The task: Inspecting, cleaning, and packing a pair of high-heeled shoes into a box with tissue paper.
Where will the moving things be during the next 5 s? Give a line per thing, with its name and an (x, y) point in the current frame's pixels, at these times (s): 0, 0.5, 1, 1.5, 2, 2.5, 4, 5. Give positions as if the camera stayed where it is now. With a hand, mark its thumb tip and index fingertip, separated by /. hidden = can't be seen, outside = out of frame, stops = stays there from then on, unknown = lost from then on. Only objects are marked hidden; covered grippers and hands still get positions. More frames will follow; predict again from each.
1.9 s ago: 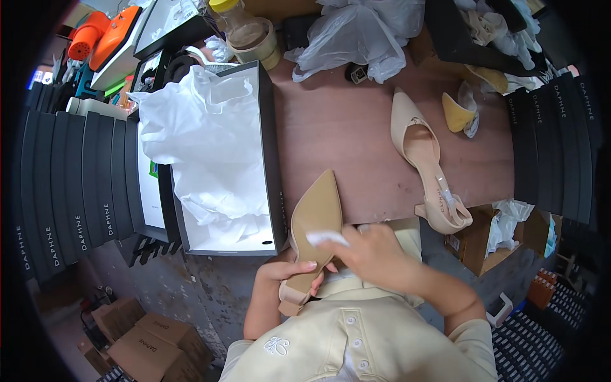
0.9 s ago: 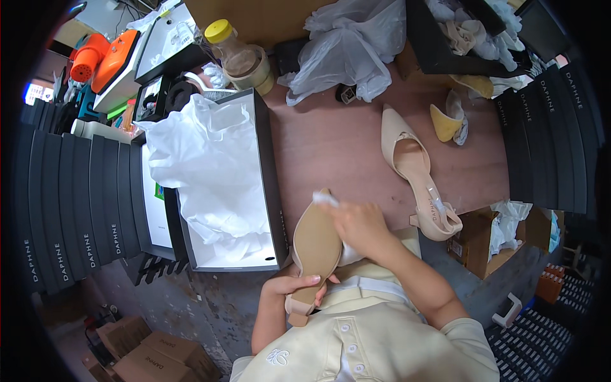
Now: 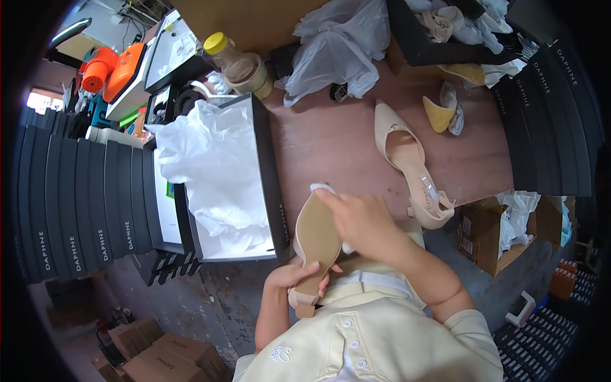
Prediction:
beige high-heeled shoe: (316, 248) (332, 233) (344, 238) (331, 250) (334, 250) (335, 241) (350, 252) (360, 243)
beige high-heeled shoe: (411, 167) (411, 167) (411, 167) (405, 176) (398, 179) stops
white cleaning cloth: (324, 190) (468, 134) (468, 134) (468, 134) (468, 134) (474, 130) (435, 224) (529, 135)
left hand: (313, 261)/(338, 270) (288, 231)/(372, 231) (368, 265)/(380, 241) (315, 239)/(363, 243) (326, 253)/(355, 248) (327, 238)/(360, 239) (337, 238)/(374, 242) (347, 251)/(390, 245)
right hand: (335, 219)/(326, 200) (499, 126)/(506, 105) (415, 222)/(437, 171) (422, 215)/(437, 175) (495, 122)/(495, 120) (498, 98)/(498, 97) (375, 274)/(371, 269) (547, 111)/(554, 101)

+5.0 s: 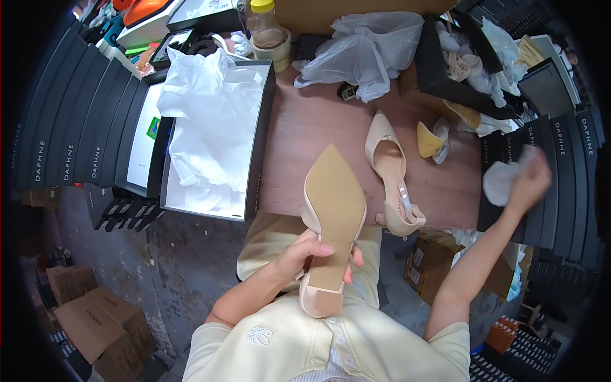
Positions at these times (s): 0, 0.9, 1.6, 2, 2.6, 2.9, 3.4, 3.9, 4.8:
beige high-heeled shoe: (332, 227) (308, 159) (303, 185) (303, 185) (364, 225) (342, 238) (302, 236) (284, 280) (264, 306)
white cleaning cloth: (504, 180) (466, 156) stops
translucent plastic wrap: (361, 54) (361, 54) (372, 109) (274, 104) (291, 103) (308, 122) (309, 160) (304, 182) (308, 206)
left hand: (320, 231)/(358, 238) (299, 160)/(293, 146) (252, 79)/(242, 60) (262, 106)/(263, 98) (288, 117)/(278, 102) (295, 134)/(299, 128) (288, 196)/(309, 174) (277, 231)/(299, 187) (305, 239)/(315, 198)
right hand: (526, 164)/(535, 158) (377, 92)/(392, 72) (423, 105)/(410, 116) (426, 130)/(415, 126) (379, 311)/(394, 279) (377, 301)/(386, 267) (330, 318)/(324, 262) (327, 233)/(312, 202) (392, 273)/(404, 232)

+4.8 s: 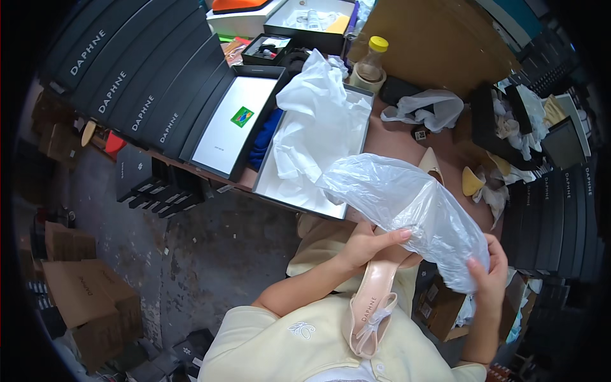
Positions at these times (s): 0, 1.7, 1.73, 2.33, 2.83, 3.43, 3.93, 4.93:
beige high-heeled shoe: (382, 282) (389, 264) (389, 268) (396, 207) (399, 149) stops
beige high-heeled shoe: (431, 166) (431, 166) (431, 166) (431, 166) (431, 166) (439, 189) (444, 207) (466, 269)
translucent plastic wrap: (411, 210) (405, 210) (407, 212) (408, 144) (389, 125) stops
translucent plastic wrap: (427, 108) (427, 108) (427, 108) (427, 108) (434, 104) (472, 181) (422, 144) (424, 199)
left hand: (410, 233)/(408, 208) (388, 235)/(389, 197) (390, 237)/(391, 201) (378, 211)/(377, 181) (411, 254)/(421, 239) (436, 172)/(446, 170) (401, 147)/(406, 134) (404, 186)/(414, 182)
right hand: (464, 262)/(469, 237) (394, 259)/(394, 234) (395, 254)/(398, 229) (396, 161)/(399, 146) (433, 124)/(442, 120) (504, 226)/(505, 216) (421, 232)/(439, 213) (500, 294)/(490, 283)

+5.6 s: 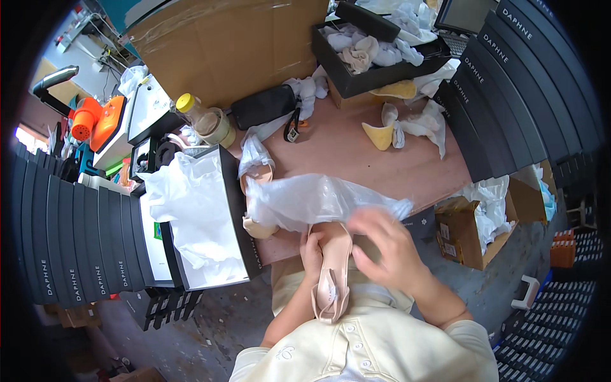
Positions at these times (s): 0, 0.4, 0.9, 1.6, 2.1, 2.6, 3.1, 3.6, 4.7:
beige high-heeled shoe: (257, 181) (257, 181) (257, 181) (257, 181) (257, 181) (257, 181) (257, 181) (257, 181) (268, 191)
beige high-heeled shoe: (333, 263) (337, 268) (339, 271) (336, 275) (333, 269) (336, 281) (346, 274) (340, 266) (342, 177)
translucent plastic wrap: (320, 202) (313, 206) (319, 211) (326, 213) (334, 206) (312, 219) (321, 228) (340, 213) (321, 148)
white fabric dust bag: (191, 210) (191, 210) (191, 210) (191, 210) (191, 210) (191, 210) (191, 210) (191, 210) (185, 187)
left hand: (321, 235)/(318, 218) (321, 236)/(319, 222) (325, 235)/(325, 224) (318, 240)/(328, 224) (325, 216)/(333, 208) (332, 234)/(334, 224) (348, 243)/(347, 230) (332, 240)/(323, 218) (144, 159)/(141, 162)
right hand: (354, 249)/(354, 223) (336, 221)/(322, 195) (349, 228)/(333, 198) (338, 247)/(330, 228) (388, 232)/(372, 186) (350, 253)/(353, 241) (341, 237)/(311, 207) (346, 248)/(341, 229) (284, 234)/(281, 203)

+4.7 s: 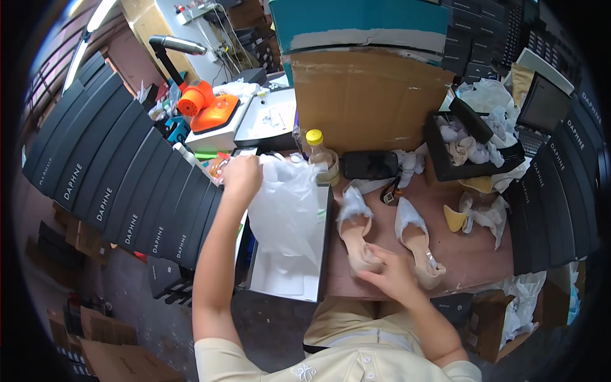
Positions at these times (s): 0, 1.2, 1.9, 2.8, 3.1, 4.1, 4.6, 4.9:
white fabric dust bag: (284, 205) (381, 259) (181, 257) (161, 285) (194, 255) (278, 265) stops
white fabric dust bag: hidden (371, 184) (371, 184) (371, 184) (371, 184) (363, 182) (319, 193) (329, 241)
white paper box divider: hidden (277, 217) (277, 217) (284, 222) (288, 221) (301, 239) stops
left hand: (259, 166)/(254, 168) (388, 340)/(400, 327) (187, 303)/(188, 272) (223, 299)/(195, 296) (255, 286)/(238, 275) (241, 324)/(238, 320) (224, 268)/(243, 246) (274, 231)/(278, 215)
right hand: (362, 274)/(368, 250) (408, 285)/(401, 267) (299, 290)/(293, 267) (287, 242)/(300, 222) (308, 249)/(301, 236) (357, 184)/(377, 157) (352, 218)/(341, 216) (363, 246)/(361, 249)

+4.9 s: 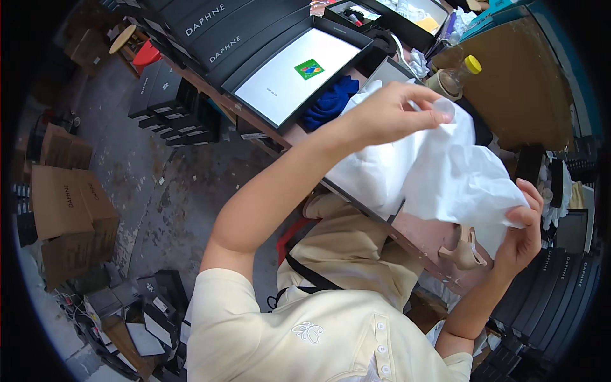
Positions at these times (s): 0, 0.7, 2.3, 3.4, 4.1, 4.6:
beige high-heeled shoe: (464, 248) (464, 248) (469, 308) (437, 213) hidden hidden
translucent plastic wrap: (470, 194) (470, 194) (496, 255) hidden hidden hidden
white fabric dust bag: (458, 172) (522, 255) (469, 213) (463, 214) (467, 259) (452, 254)
left hand: (444, 119)/(446, 104) (484, 263)/(491, 239) (512, 178)/(505, 169) (494, 187)/(499, 186) (483, 266)/(486, 246) (494, 225)/(483, 226)
right hand: (509, 212)/(508, 214) (564, 256)/(564, 237) (475, 362)/(465, 346) (455, 255)/(462, 240) (499, 270)/(516, 262) (454, 280)/(494, 239)

